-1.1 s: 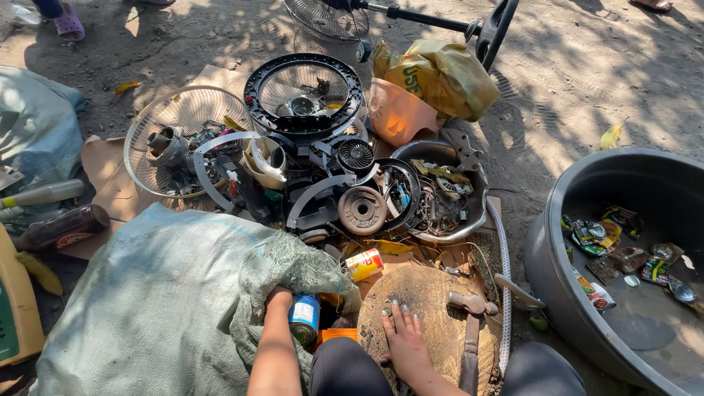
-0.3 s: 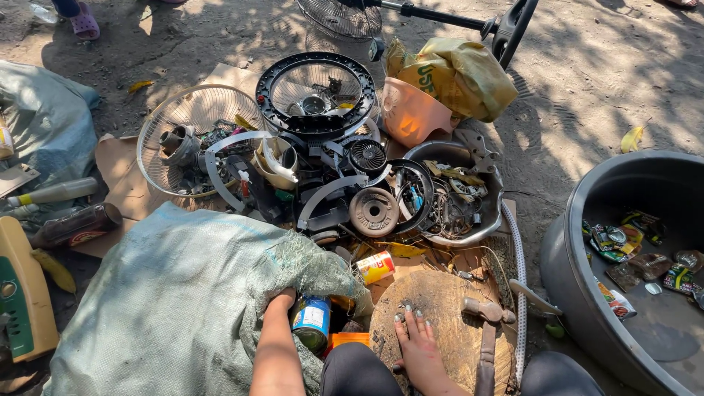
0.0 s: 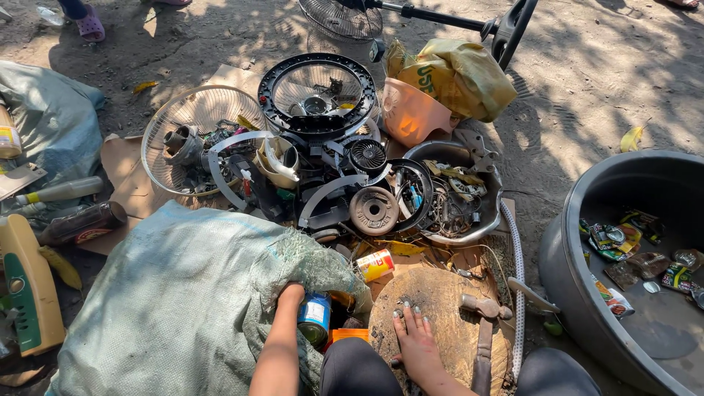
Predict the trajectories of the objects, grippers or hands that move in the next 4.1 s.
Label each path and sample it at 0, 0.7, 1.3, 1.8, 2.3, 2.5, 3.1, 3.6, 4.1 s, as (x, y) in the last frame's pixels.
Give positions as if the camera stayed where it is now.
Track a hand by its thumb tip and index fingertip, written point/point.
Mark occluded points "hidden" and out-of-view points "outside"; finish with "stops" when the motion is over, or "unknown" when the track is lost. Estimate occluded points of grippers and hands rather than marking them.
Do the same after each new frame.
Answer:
yellow tin can: hidden (390, 334) (470, 367) (443, 338) (438, 342) (451, 337) (443, 332) (448, 334) (449, 337)
hammer with dark handle: (484, 346) (484, 346) (484, 346) (464, 336) (469, 336) (490, 346) (475, 344) (470, 345) (469, 348)
left hand: (296, 284)/(297, 293) (379, 328)/(373, 312) (458, 360)/(442, 339) (432, 337)/(411, 324) (431, 349)/(414, 325) (449, 353)/(429, 323) (436, 346)/(434, 326) (431, 338)/(439, 329) (435, 342)/(435, 334)
right hand: (398, 359)/(396, 315) (426, 337)/(419, 320) (493, 376)/(492, 354) outside/(511, 365) (493, 382)/(498, 369) outside/(523, 390) outside/(512, 394) outside outside

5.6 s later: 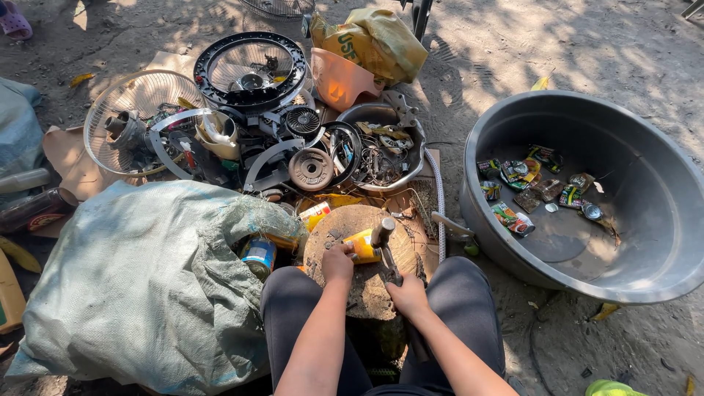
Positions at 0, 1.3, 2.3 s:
left hand: (354, 256)/(352, 249) (350, 256)/(351, 251) (358, 250)/(342, 232)

